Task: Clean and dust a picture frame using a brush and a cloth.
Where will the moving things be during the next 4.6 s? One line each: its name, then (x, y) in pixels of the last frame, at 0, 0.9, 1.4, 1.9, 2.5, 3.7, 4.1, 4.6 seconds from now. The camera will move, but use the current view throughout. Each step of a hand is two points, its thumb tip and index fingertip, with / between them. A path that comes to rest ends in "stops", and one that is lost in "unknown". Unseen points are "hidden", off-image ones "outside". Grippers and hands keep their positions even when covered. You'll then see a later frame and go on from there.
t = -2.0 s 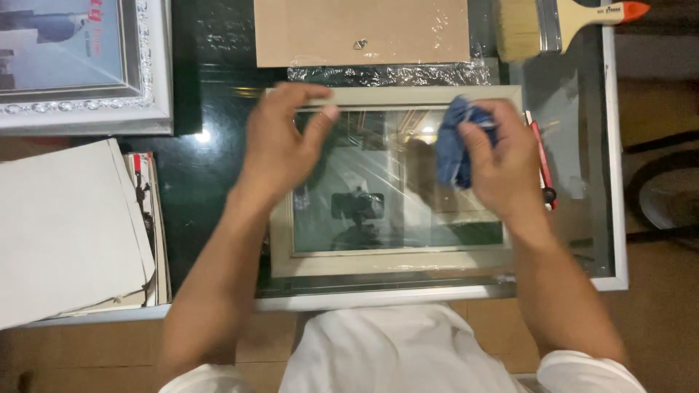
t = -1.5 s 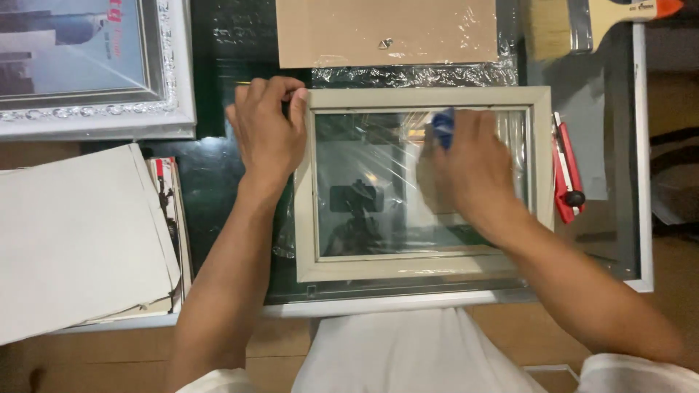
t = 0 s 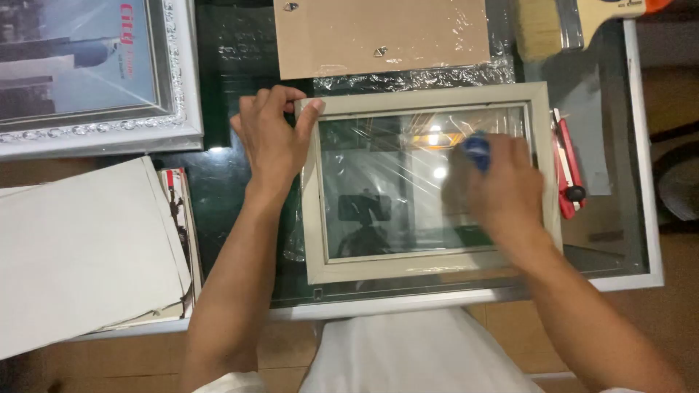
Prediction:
blue denim cloth: (476, 152) (329, 209) (515, 189) (324, 136) (323, 128) (329, 197) (517, 190) (425, 175)
left hand: (322, 107)/(304, 103) (323, 105)/(302, 100) (319, 105)/(304, 99) (309, 99)/(304, 97) (314, 102)/(306, 101) stops
right hand: (465, 167)/(479, 145) (355, 217)/(351, 191) (509, 200)/(517, 170) (344, 142)/(326, 127) (347, 132)/(334, 120) (361, 207)/(341, 187) (510, 198)/(519, 172) (431, 196)/(429, 162)

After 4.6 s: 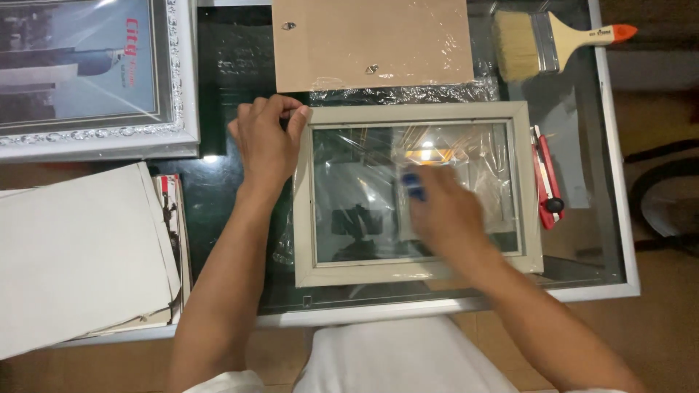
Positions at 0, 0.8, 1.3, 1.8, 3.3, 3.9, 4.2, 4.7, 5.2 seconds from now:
blue denim cloth: (413, 184) (490, 153) (376, 142) (351, 158) (509, 137) (478, 249) (472, 229) (464, 200) (399, 188)
left hand: (308, 111)/(299, 112) (306, 111)/(298, 112) (305, 112)/(297, 112) (306, 111)/(296, 111) (300, 110)/(296, 112) (298, 109)/(293, 111) (303, 110)/(294, 112) (303, 110)/(295, 111) (300, 123)/(297, 108)
right hand: (419, 205)/(416, 172) (479, 161)/(488, 144) (389, 160)/(391, 132) (362, 169)/(359, 146) (520, 143)/(505, 127) (496, 253)/(466, 245) (340, 241)/(326, 240) (469, 220)/(460, 194) (411, 207)/(402, 170)

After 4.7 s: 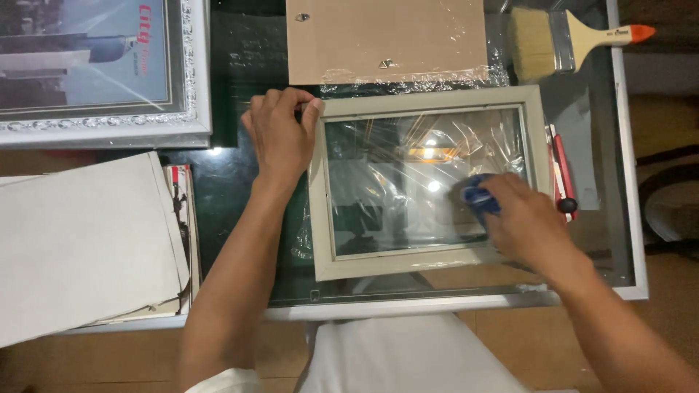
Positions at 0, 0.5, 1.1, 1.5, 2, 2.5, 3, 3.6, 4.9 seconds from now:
blue denim cloth: (479, 198) (415, 184) (325, 177) (474, 151) (475, 152) (335, 175) (458, 137) (364, 269) (492, 244)
left hand: (320, 103)/(312, 104) (317, 116)/(314, 101) (317, 141)/(315, 103) (316, 137)/(312, 99) stops
right hand: (484, 218)/(475, 192) (426, 203)/(418, 166) (342, 186)/(341, 165) (464, 169)/(477, 140) (478, 163)/(465, 133) (345, 183)/(346, 136) (445, 157)/(470, 127) (373, 255)/(347, 244) (513, 252)/(476, 235)

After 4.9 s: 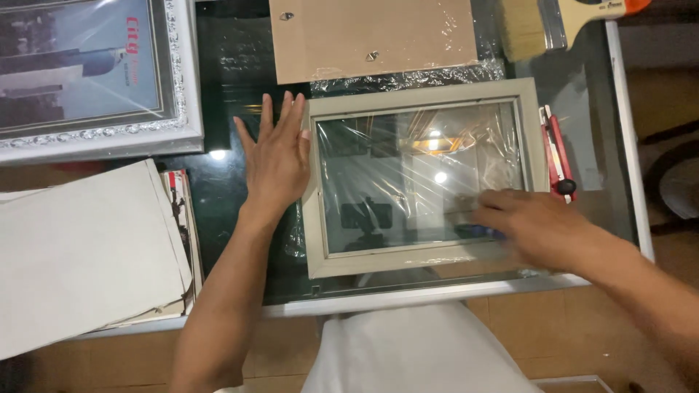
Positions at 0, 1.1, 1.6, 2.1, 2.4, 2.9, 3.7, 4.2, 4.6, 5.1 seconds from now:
blue denim cloth: (489, 230) (353, 164) (358, 152) (498, 128) (328, 145) (342, 221) (515, 115) (502, 235) (341, 224) (404, 178)
right hand: (511, 237)/(473, 223) (368, 177)/(362, 149) (366, 162)/(370, 138) (495, 132)/(508, 121) (345, 152)/(337, 133) (364, 218)/(345, 203) (522, 118)/(521, 103) (526, 236)/(487, 219) (363, 229)/(345, 223) (413, 193)/(408, 161)

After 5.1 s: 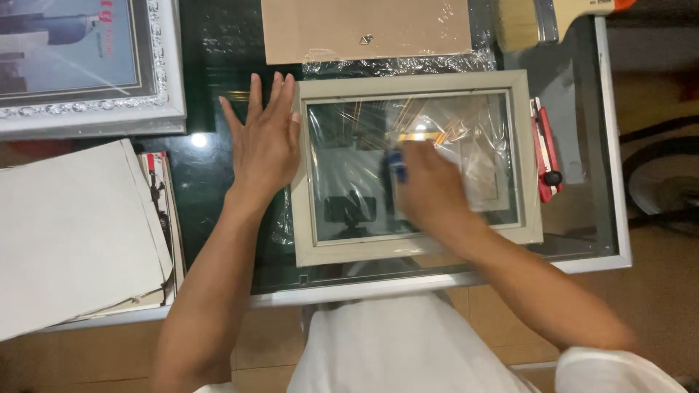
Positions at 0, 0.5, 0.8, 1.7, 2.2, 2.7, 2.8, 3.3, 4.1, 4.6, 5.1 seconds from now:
blue denim cloth: (396, 166) (501, 149) (325, 146) (310, 124) (318, 155) (450, 105) (503, 104) (525, 230) (508, 185) (362, 178) (353, 120)
right hand: (405, 182)/(401, 149) (495, 154)/(499, 131) (346, 150)/(341, 129) (324, 122)/(313, 111) (333, 157)/(324, 144) (454, 114)/(463, 104) (498, 107)/(508, 102) (552, 231)/(515, 214) (500, 188)/(490, 167) (384, 182)/(367, 161) (361, 137)/(369, 111)

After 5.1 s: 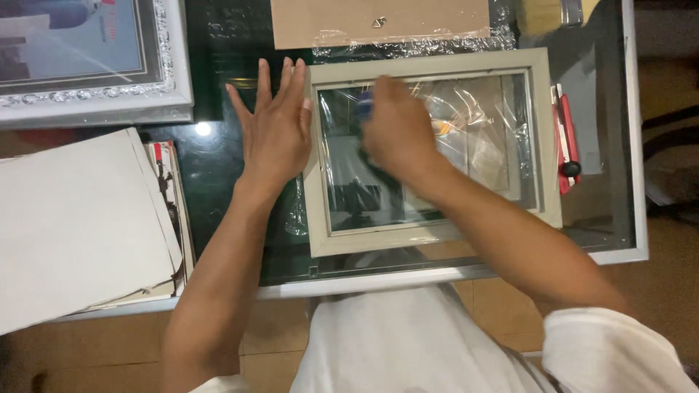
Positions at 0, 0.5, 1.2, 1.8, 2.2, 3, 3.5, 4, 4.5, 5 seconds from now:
blue denim cloth: (365, 106) (511, 94) (349, 242) (410, 99) (519, 109) (388, 203) (374, 188) (531, 151) (394, 143) (331, 139)
right hand: (373, 124)/(382, 97) (511, 99)/(523, 86) (369, 227)/(347, 217) (415, 115)/(421, 97) (529, 121)/(531, 114) (417, 193)/(387, 190) (390, 175)/(377, 174) (549, 155)/(516, 139) (413, 149)/(391, 131) (355, 134)/(337, 124)

